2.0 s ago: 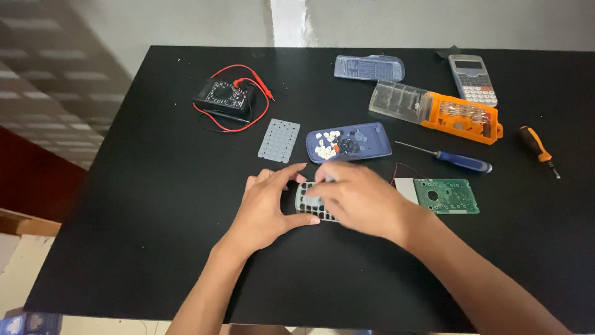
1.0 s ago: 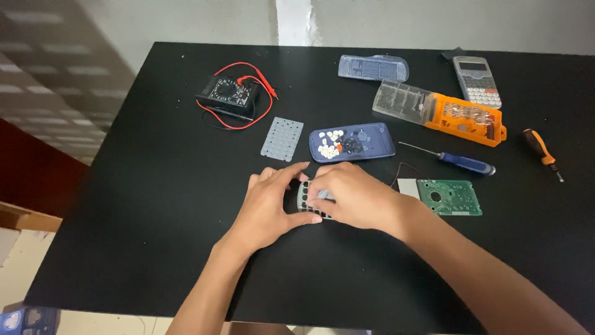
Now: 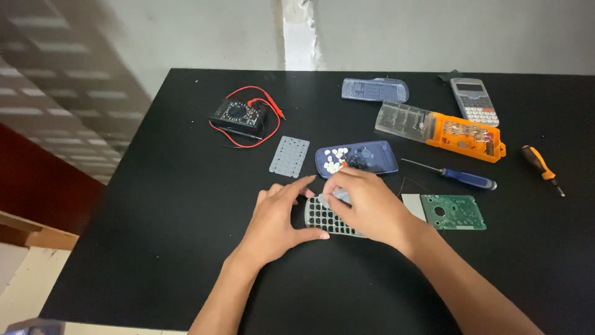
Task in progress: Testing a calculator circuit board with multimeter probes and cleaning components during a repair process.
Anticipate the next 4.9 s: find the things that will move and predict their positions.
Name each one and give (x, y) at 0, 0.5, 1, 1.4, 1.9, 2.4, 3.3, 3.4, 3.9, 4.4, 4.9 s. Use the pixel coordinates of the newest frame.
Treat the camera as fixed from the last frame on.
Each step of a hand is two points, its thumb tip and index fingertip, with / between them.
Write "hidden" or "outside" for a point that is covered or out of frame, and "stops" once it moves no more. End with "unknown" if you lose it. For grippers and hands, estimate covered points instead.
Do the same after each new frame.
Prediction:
grey calculator front frame: (335, 219) (319, 219) (313, 219) (312, 219) (310, 222) (336, 217) (347, 216) (348, 216) (347, 217) (324, 215) (325, 217)
light grey cleaning cloth: (338, 196) (322, 204) (316, 211) (312, 209) (326, 204) (342, 198) (407, 253) (417, 272) (410, 276) (333, 207) (342, 213)
left hand: (323, 241)/(312, 180) (325, 241)/(311, 180) (323, 241)/(310, 180) (326, 240)/(309, 179) (323, 241)/(307, 178) (324, 242)/(309, 181) (325, 238)/(317, 188) (324, 236)/(318, 189) (328, 239)/(318, 202) stops
right hand: (330, 196)/(327, 194) (315, 203)/(313, 201) (311, 214)/(311, 214) (312, 207)/(314, 207) (313, 216)/(318, 218) (330, 197)/(323, 196) (416, 239)/(405, 229) (429, 259)/(416, 254) (412, 271)/(405, 260) (335, 209)/(337, 207) (338, 211)/(337, 211)

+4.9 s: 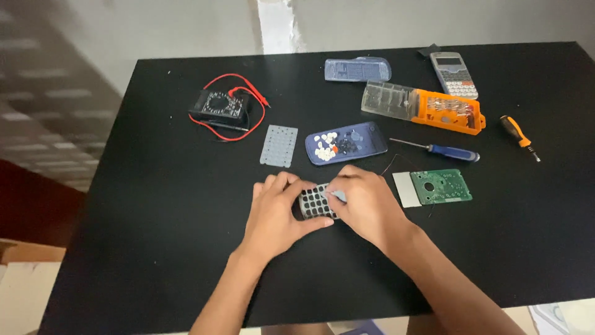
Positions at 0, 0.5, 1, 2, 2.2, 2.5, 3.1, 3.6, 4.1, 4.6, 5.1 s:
grey calculator front frame: (323, 202) (323, 200) (321, 200) (322, 201) (321, 200) (328, 199) (329, 200) (341, 196) (339, 197) (335, 198) (332, 196)
light grey cleaning cloth: (338, 195) (341, 198) (336, 187) (336, 187) (337, 186) (346, 189) (344, 186) (368, 196) (358, 196) (354, 195) (351, 198)
left hand: (327, 223)/(313, 188) (330, 224)/(315, 188) (328, 223)/(315, 186) (328, 222)/(316, 187) (328, 222)/(315, 187) (327, 221)/(315, 185) (327, 221)/(315, 187) (329, 222)/(314, 187) (332, 221)/(321, 182) (344, 218)/(333, 184) (342, 220)/(331, 184)
right hand: (334, 194)/(333, 194) (333, 204)/(332, 199) (330, 193)/(330, 191) (331, 188)/(330, 184) (331, 186)/(330, 183) (337, 173)/(336, 168) (327, 182)/(328, 180) (360, 191)/(357, 189) (350, 195)/(343, 193) (349, 199)/(344, 197) (342, 196)/(338, 196)

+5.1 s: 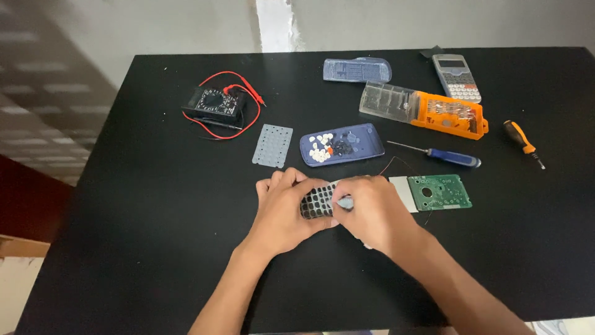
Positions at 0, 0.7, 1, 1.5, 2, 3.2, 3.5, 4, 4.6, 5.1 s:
grey calculator front frame: (325, 200) (342, 200) (338, 203) (330, 206) (342, 202) (345, 201) (338, 202) stops
light grey cleaning cloth: (345, 203) (371, 192) (344, 188) (325, 187) (351, 176) (381, 202) (350, 189) (353, 201) (364, 222) (366, 220)
left hand: (334, 226)/(324, 188) (333, 228)/(324, 188) (332, 229)/(316, 175) (334, 229)/(314, 167) (334, 230)/(315, 171) (336, 231)/(319, 174) (334, 228)/(323, 184) stops
right hand: (336, 201)/(332, 200) (357, 185)/(355, 181) (340, 186)/(331, 183) (321, 191)/(314, 190) (346, 175)/(342, 174) (382, 192)/(372, 187) (347, 189)/(343, 184) (356, 204)/(346, 202) (361, 228)/(349, 213) (364, 223)/(352, 209)

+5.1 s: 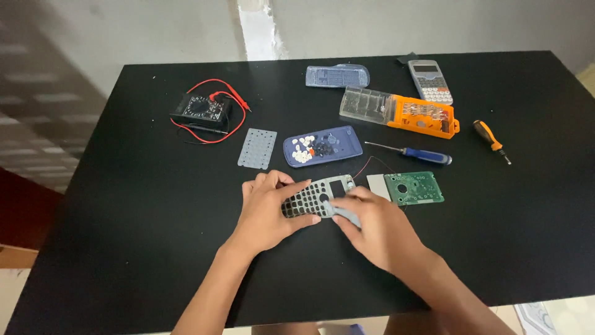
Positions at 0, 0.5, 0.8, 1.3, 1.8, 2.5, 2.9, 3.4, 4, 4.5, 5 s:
light grey cleaning cloth: (344, 214) (342, 208) (353, 199) (338, 216) (342, 220) (351, 200) (363, 210) (362, 221) (360, 206) (352, 179) (335, 138)
left hand: (314, 220)/(307, 183) (312, 221)/(308, 184) (313, 221)/(307, 184) (314, 221)/(307, 184) (313, 220)/(307, 184) (313, 220)/(307, 184) (315, 224)/(307, 185) (355, 221)/(344, 215) (310, 175)/(319, 186) (328, 118)/(343, 112) (321, 122)/(316, 105)
right hand: (342, 217)/(331, 204) (340, 210)/(339, 214) (349, 198)/(347, 192) (346, 212)/(344, 221) (348, 207)/(337, 216) (355, 181)/(341, 180) (364, 199)/(359, 173) (361, 200)/(366, 206) (382, 206)/(381, 203) (358, 180)/(359, 166) (341, 134)/(356, 109)

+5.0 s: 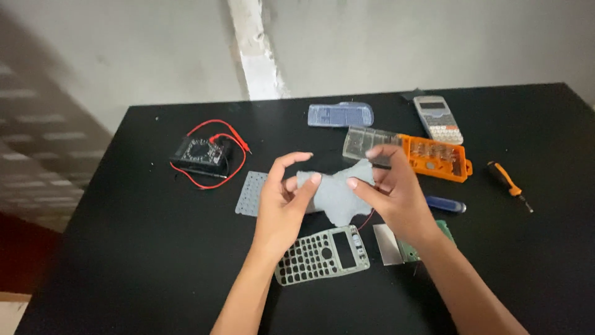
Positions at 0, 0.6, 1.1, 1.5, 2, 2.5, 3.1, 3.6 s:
light grey cleaning cloth: (337, 193) (336, 194) (338, 200) (338, 205) (338, 201) (340, 202) (352, 193) (357, 238)
left hand: (321, 176)/(316, 156) (320, 200)/(316, 180) (319, 197)/(317, 190) (329, 206)/(323, 191) (322, 207)/(321, 197) (299, 202)/(318, 203) (339, 209)/(329, 192) (315, 241)/(310, 223)
right hand: (343, 189)/(357, 162) (352, 201)/(348, 170) (361, 195)/(360, 185) (359, 185)/(358, 196) (350, 208)/(351, 194) (365, 203)/(358, 198) (363, 189)/(358, 178) (348, 231)/(352, 205)

